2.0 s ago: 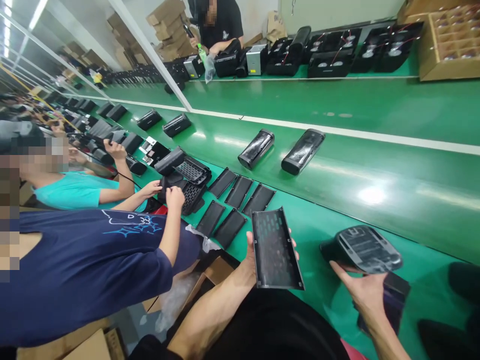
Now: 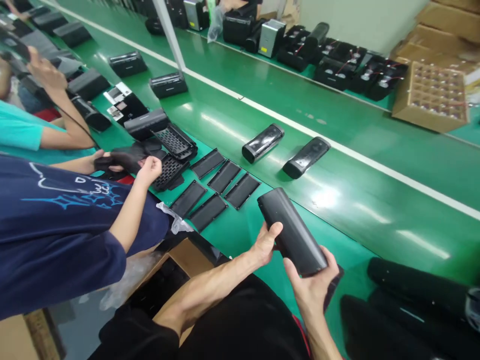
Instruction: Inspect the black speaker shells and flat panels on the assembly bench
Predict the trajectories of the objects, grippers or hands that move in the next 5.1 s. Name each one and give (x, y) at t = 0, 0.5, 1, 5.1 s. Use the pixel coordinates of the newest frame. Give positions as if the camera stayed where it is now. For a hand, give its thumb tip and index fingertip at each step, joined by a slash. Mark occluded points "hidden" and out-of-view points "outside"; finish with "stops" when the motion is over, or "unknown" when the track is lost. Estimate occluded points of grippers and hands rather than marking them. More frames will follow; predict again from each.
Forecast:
black perforated curved panel: (278, 267) (278, 282) (275, 282) (422, 217)
black speaker shell: (293, 232) (298, 269) (289, 272) (411, 217)
left hand: (279, 224)/(281, 218) (269, 244)/(270, 227) (267, 247)/(266, 239) (258, 223)/(252, 225)
right hand: (287, 260)/(325, 246) (312, 296)/(315, 274) (301, 284)/(300, 278) (343, 193)/(370, 207)

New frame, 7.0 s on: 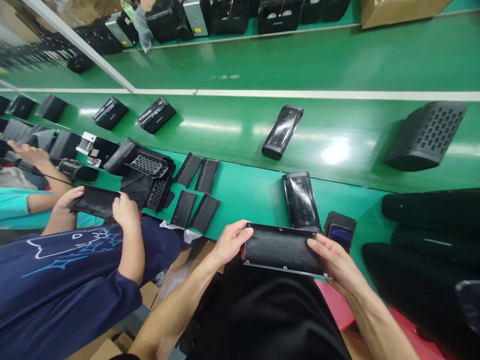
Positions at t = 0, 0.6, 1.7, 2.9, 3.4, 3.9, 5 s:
black perforated curved panel: (283, 250) (282, 244) (279, 241) (280, 239) (277, 227) (264, 237) (248, 215)
left hand: (254, 229)/(251, 237) (252, 227)/(251, 234) (250, 229)/(249, 232) (251, 234)/(250, 233) (251, 240)/(252, 225) (256, 211)/(284, 238) (244, 208)/(270, 213)
right hand: (305, 239)/(300, 239) (306, 234)/(302, 236) (304, 237)/(302, 236) (307, 232)/(298, 230) (308, 232)/(302, 224) (307, 212)/(302, 207) (298, 203)/(314, 192)

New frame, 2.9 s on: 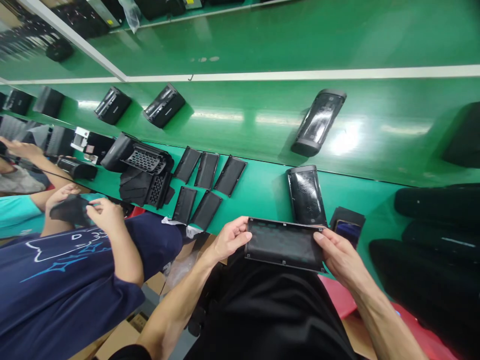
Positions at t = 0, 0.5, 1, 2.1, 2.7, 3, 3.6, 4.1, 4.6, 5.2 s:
black speaker shell with logo: (306, 196) (306, 196) (306, 196) (306, 196) (306, 196) (306, 196) (278, 202) (266, 197) (290, 206) (286, 223)
black perforated curved panel: (284, 244) (281, 231) (271, 239) (262, 215) (271, 219) (263, 217) (243, 216) (235, 218) (244, 217) (262, 217)
left hand: (253, 233)/(252, 232) (253, 240)/(254, 223) (258, 208)/(288, 237) (246, 205)/(273, 211) (255, 208)/(280, 211) (246, 208)/(274, 213) (225, 207)/(253, 209) (215, 210)/(250, 206) (228, 210)/(259, 208) (256, 213)/(273, 197)
right hand: (312, 232)/(303, 228) (314, 231)/(307, 222) (314, 210)/(307, 204) (302, 199)/(320, 186) (272, 214)/(275, 208) (310, 197)/(318, 192) (287, 204)/(300, 193) (262, 206)/(277, 188) (281, 209)/(306, 182) (277, 225)/(304, 187)

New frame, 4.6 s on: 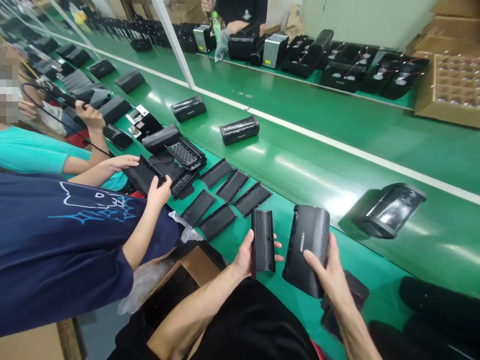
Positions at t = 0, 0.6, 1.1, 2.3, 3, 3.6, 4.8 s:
black speaker shell with logo: (307, 249) (306, 264) (309, 262) (310, 254) (302, 296) (318, 266) (323, 311)
black perforated curved panel: (263, 242) (282, 249) hidden (296, 265) (303, 316) (329, 279) (321, 331)
left hand: (252, 229)/(279, 238) (283, 242)/(296, 233) unknown
right hand: (301, 248)/(326, 233) (300, 262)/(329, 236) (306, 260)/(333, 236) (307, 285)/(337, 269) (323, 324)/(323, 298) (327, 280)/(324, 261) (335, 350)/(338, 307)

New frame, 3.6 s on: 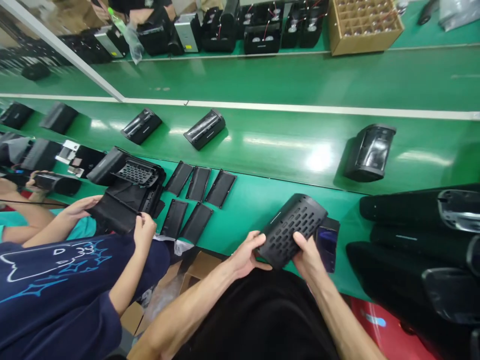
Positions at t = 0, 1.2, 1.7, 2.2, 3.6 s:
black speaker shell with logo: (285, 226) (286, 265) (282, 254) (280, 251) (348, 138)
black perforated curved panel: (294, 233) (283, 284) (281, 269) (279, 260) (355, 134)
black speaker shell: (370, 152) (370, 152) (370, 152) (370, 152) (335, 164)
left hand: (264, 235)/(262, 232) (254, 268)/(253, 234) (258, 247)/(253, 233) (259, 230)/(256, 230) (278, 193)/(274, 186)
right hand: (296, 234)/(296, 218) (313, 288)/(315, 251) (307, 263)/(304, 250) (303, 258)/(300, 249) (340, 167)/(328, 167)

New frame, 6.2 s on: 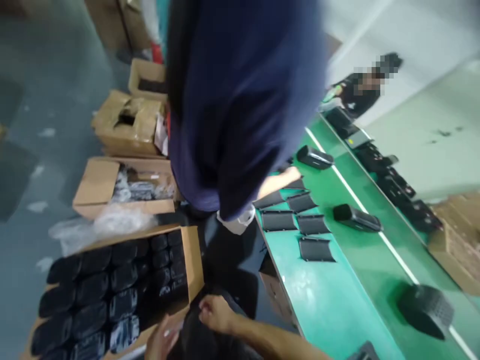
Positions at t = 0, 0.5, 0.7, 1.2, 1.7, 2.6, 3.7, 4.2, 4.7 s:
black perforated curved panel: (317, 250) (317, 250) (316, 245) (402, 342) (400, 322) (391, 323) (397, 325) (385, 315) (384, 313)
right hand: (200, 316)/(198, 315) (319, 258)/(313, 266) (317, 249)/(313, 251) (404, 321)/(387, 317) (432, 351)/(403, 355) (420, 350)/(394, 349) (421, 354)/(394, 350) (409, 339)/(382, 334) (412, 336)/(382, 330)

